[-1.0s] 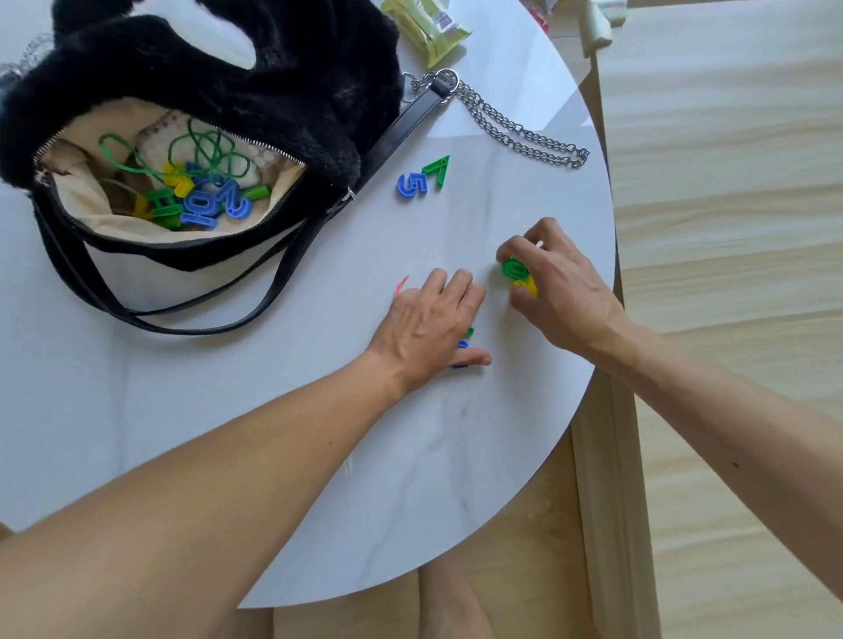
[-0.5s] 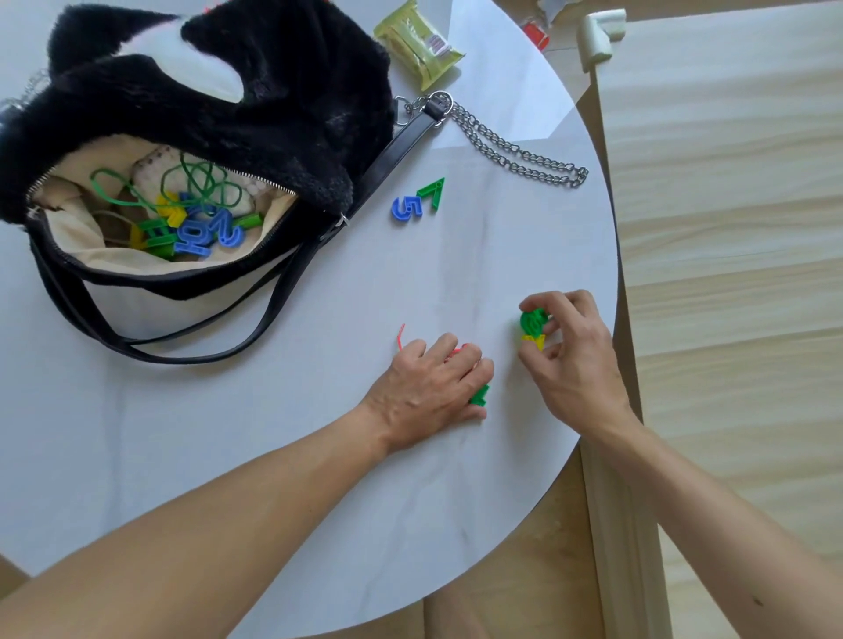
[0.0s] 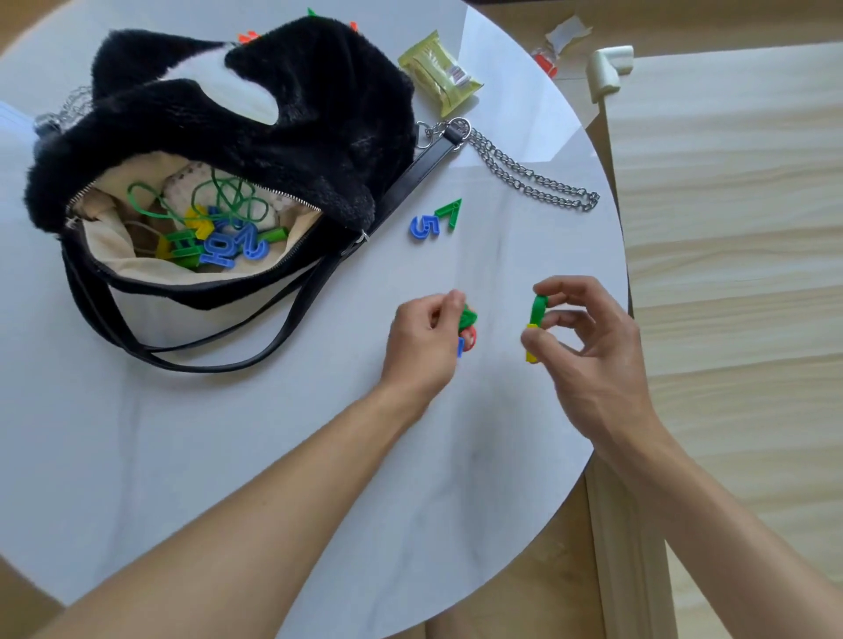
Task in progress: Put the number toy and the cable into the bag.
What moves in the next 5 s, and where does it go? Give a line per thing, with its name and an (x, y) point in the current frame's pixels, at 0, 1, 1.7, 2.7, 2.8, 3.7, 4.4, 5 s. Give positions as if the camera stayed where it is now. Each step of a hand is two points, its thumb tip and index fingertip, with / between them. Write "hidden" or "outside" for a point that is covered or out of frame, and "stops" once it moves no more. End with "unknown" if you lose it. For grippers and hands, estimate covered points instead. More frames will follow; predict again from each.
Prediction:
black furry zippered bag: (221, 158) (221, 158) (221, 158) (221, 158) (221, 158) (230, 145) (239, 150) (259, 170)
red cord bunched with number toys: (465, 331) (337, 405) (324, 428) (195, 403) (172, 395) (190, 222) (192, 192) (192, 192)
green and yellow number toys: (535, 327) (325, 425) hidden hidden hidden hidden hidden hidden
blue 5 and green 7 toys: (436, 221) (436, 246) (305, 423) hidden hidden hidden hidden hidden
left hand: (454, 289)/(465, 325) (327, 366)/(336, 387) (313, 353)/(353, 387) (183, 327)/(241, 387) (170, 313)/(201, 384) (202, 177)/(202, 189) (137, 222)/(167, 187) outside/(189, 12)
right hand: (527, 332)/(534, 295) (433, 256)/(431, 249) (283, 466)/(294, 421) (216, 394)/(225, 377) (211, 394)/(251, 319) (179, 154)/(181, 155) (237, 211)/(235, 178) (252, 138)/(276, 102)

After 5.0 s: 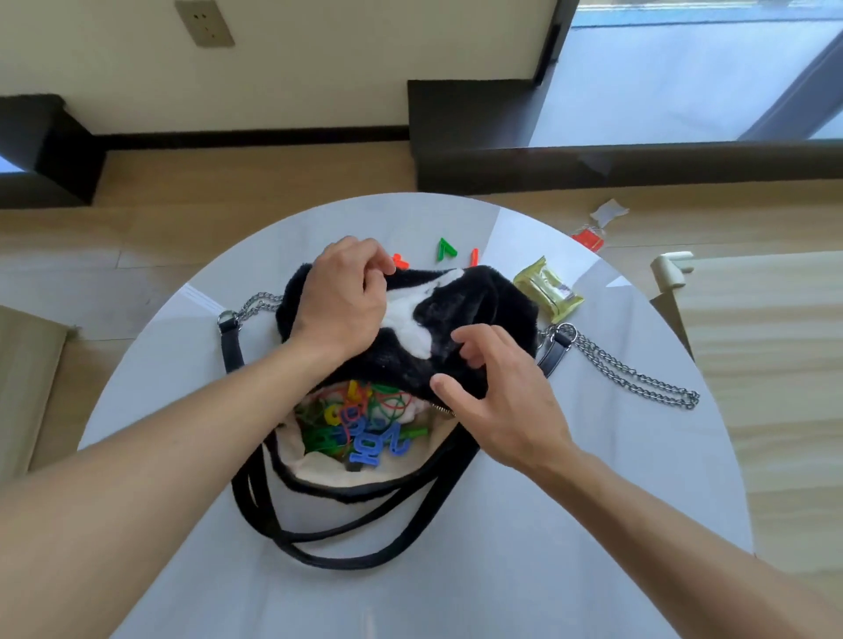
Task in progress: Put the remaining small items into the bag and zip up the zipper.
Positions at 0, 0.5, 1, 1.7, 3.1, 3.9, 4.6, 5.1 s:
black furry zippered bag: (402, 366) (402, 366) (402, 366) (402, 366) (402, 366) (395, 356) (379, 368) (369, 369)
orange plus-shaped toy: (399, 262) (414, 266) (452, 242) (535, 190) hidden (315, 409) stops
green angular toy piece: (445, 250) (445, 250) (460, 249) (531, 167) hidden hidden hidden hidden
orange-red bar-shaped toy: (474, 257) (474, 257) (486, 238) (595, 201) hidden hidden hidden hidden
yellow-green snack packet: (548, 290) (548, 290) (548, 290) (548, 290) (539, 284) (314, 458) (292, 471) (292, 471)
left hand: (366, 269)/(388, 273) (413, 254)/(410, 238) (454, 240)/(459, 239) (542, 175)/(545, 179) (351, 420)/(358, 388) (257, 423)/(254, 381) (228, 425)/(228, 440) (226, 437)/(190, 456)
right hand: (437, 375)/(449, 340) (488, 232)/(492, 220) (484, 240)/(480, 226) (583, 198)/(597, 196) (542, 296)/(548, 285) (363, 461)/(355, 454) (196, 472)/(249, 450) (251, 456)/(272, 478)

